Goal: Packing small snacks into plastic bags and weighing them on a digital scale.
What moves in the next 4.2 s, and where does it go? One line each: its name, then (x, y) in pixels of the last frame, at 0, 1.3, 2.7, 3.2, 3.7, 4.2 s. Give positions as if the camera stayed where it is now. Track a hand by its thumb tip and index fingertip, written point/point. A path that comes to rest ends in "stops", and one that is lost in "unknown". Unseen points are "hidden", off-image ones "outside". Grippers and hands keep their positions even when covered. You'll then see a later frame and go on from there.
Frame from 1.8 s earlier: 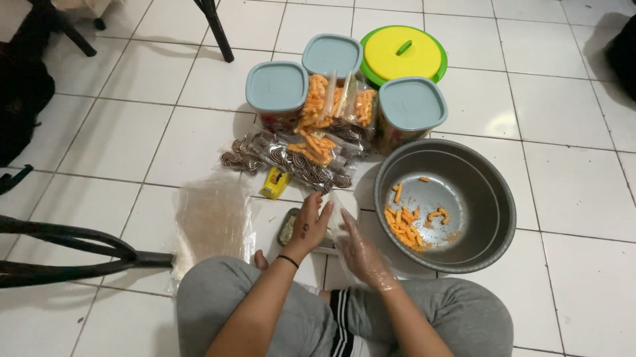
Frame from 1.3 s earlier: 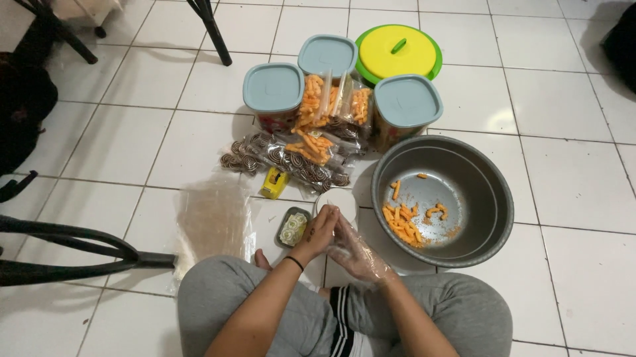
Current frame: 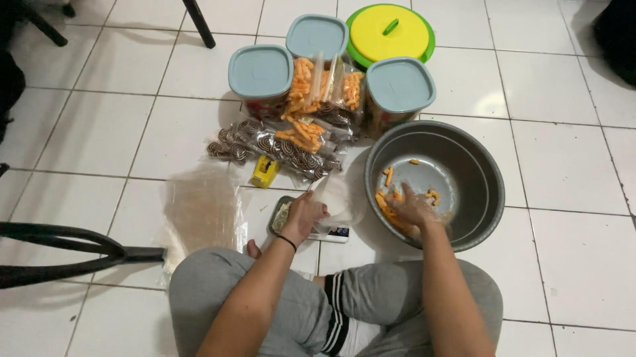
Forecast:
handful of orange snack sticks: (392, 203) (378, 201) (381, 189) (400, 179) (380, 199) (333, 208)
right hand: (387, 199)/(403, 184) (373, 212)/(375, 192) (380, 201)/(385, 189) (394, 188)/(398, 174) (377, 217)/(373, 198) (355, 218)/(341, 191)

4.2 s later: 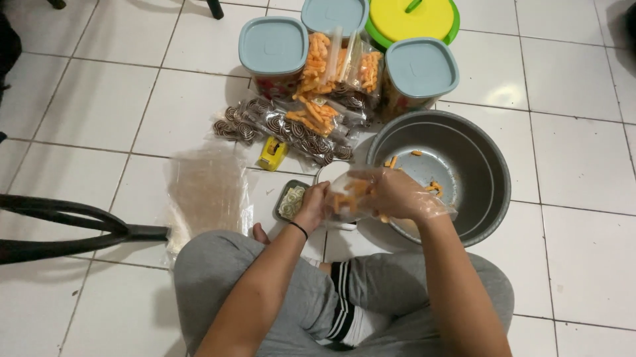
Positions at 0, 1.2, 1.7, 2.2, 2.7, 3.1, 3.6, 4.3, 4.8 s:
handful of orange snack sticks: (353, 194) (333, 200) stops
left hand: (328, 181)/(332, 185) (318, 164)/(334, 185) (320, 167)/(335, 186) (323, 170)/(335, 184) (321, 175)/(332, 187) (323, 177)/(330, 187) (325, 169)/(340, 184) stops
right hand: (366, 205)/(352, 176) (429, 144)/(430, 133) (387, 196)/(410, 181) (385, 181)/(383, 164) (401, 173)/(401, 165) (404, 165)/(406, 149) (362, 200)/(349, 182) (411, 155)/(410, 145) (384, 187)/(392, 181)

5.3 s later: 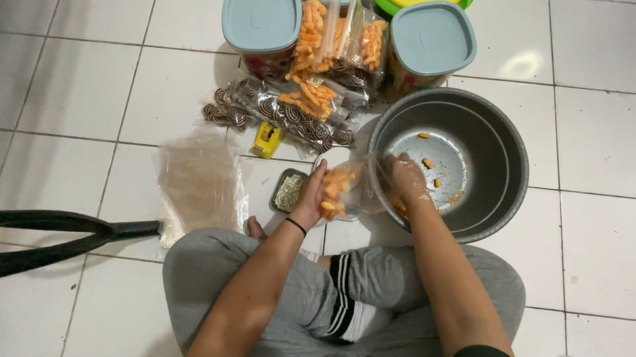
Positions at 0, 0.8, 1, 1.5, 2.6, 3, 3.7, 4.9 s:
right hand: (393, 166)/(388, 163) (394, 173)/(395, 165) (396, 175)/(398, 165) (383, 185)/(382, 167) (422, 187)/(422, 183) (410, 222)/(410, 212) (412, 218)/(413, 212) (404, 183)/(401, 167)

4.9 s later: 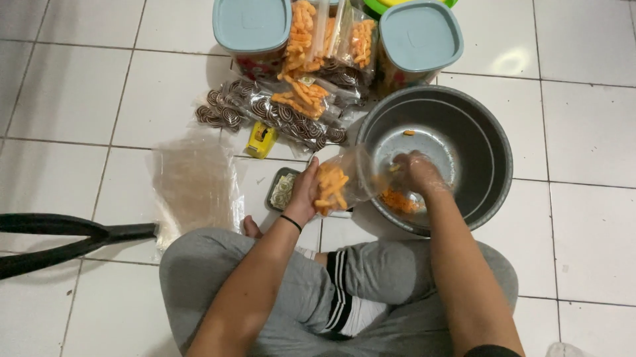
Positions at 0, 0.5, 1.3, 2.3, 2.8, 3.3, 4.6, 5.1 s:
clear plastic snack bag: (342, 182) (344, 183) (341, 183) (341, 182) (341, 183) (343, 177) (343, 167) (392, 156)
gray plastic basin: (434, 161) (434, 161) (434, 161) (434, 161) (434, 161) (434, 161) (440, 157) (501, 129)
handful of orange snack sticks: (331, 189) (333, 189) (330, 189) (331, 188) (330, 188) (333, 183) (336, 175) (391, 164)
left hand: (315, 159)/(324, 167) (316, 159)/(326, 166) (314, 161)/(324, 167) (313, 160)/(322, 167) (315, 158)/(324, 168) (316, 157)/(326, 165) (318, 149)/(335, 156) (368, 148)/(378, 150)
right hand: (398, 179)/(395, 164) (383, 189)/(391, 180) (383, 183)/(385, 174) (407, 149)/(410, 147) (399, 139)/(405, 130) (391, 140)/(393, 126) (384, 197)/(385, 189) (446, 173)/(451, 154)

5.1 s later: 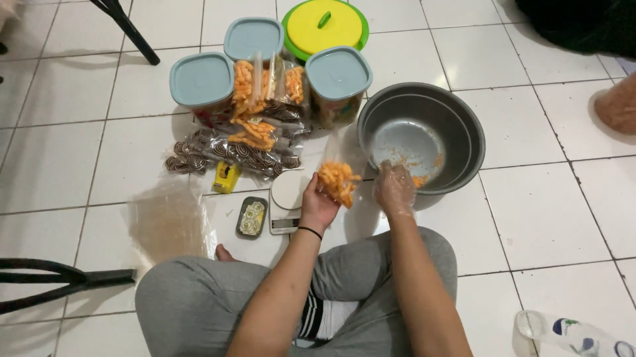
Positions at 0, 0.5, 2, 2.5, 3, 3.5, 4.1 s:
clear plastic snack bag: (338, 176) (328, 182) (326, 192) (326, 194) (315, 199) (308, 193) (304, 184)
white digital scale: (290, 200) (290, 200) (288, 209) (300, 207) stops
handful of orange snack sticks: (338, 182) (324, 186) (326, 198) (325, 201) (315, 207) (309, 201) (304, 190)
left hand: (315, 171)/(325, 172) (309, 189)/(299, 183) (283, 204)/(273, 198) (294, 222)/(289, 196) (306, 190)/(306, 187) (291, 182)/(295, 184) (283, 173)/(274, 169)
right hand: (383, 182)/(384, 165) (340, 178)/(343, 177) (334, 183)/(341, 181) (329, 186)/(337, 184) (324, 179)/(324, 193) (324, 184)/(327, 184) (334, 184)/(343, 175)

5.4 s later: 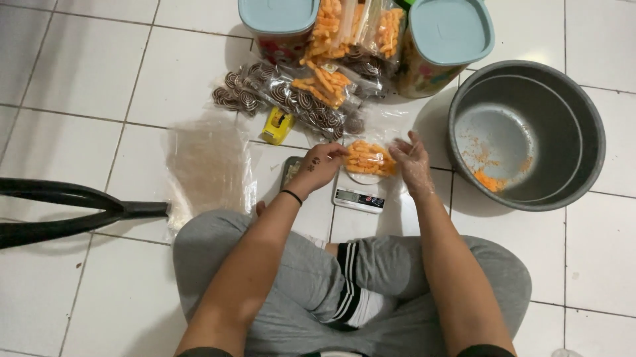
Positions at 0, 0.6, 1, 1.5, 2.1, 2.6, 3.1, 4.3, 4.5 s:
clear plastic snack bag: (371, 152) (367, 162) (363, 173) (363, 180) (364, 170) (358, 170) (358, 175) (244, 149) (252, 145)
handful of orange snack sticks: (370, 159) (364, 170) (358, 185) (354, 192) (364, 180) (363, 163) (357, 181) (250, 154) (257, 149)
left hand: (338, 158)/(348, 154) (354, 150)/(335, 133) (351, 151)/(355, 156) (351, 152)/(355, 160) (338, 144)/(333, 141) (341, 152)/(344, 165) (352, 162)/(337, 176) (211, 115)/(225, 141) (218, 110)/(230, 133)
right hand: (389, 145)/(411, 133) (385, 153)/(388, 155) (402, 161)/(406, 162) (408, 163)/(406, 163) (395, 159)/(394, 165) (351, 208)/(356, 197) (370, 170)/(365, 172) (299, 184)/(300, 175) (291, 187)/(295, 174)

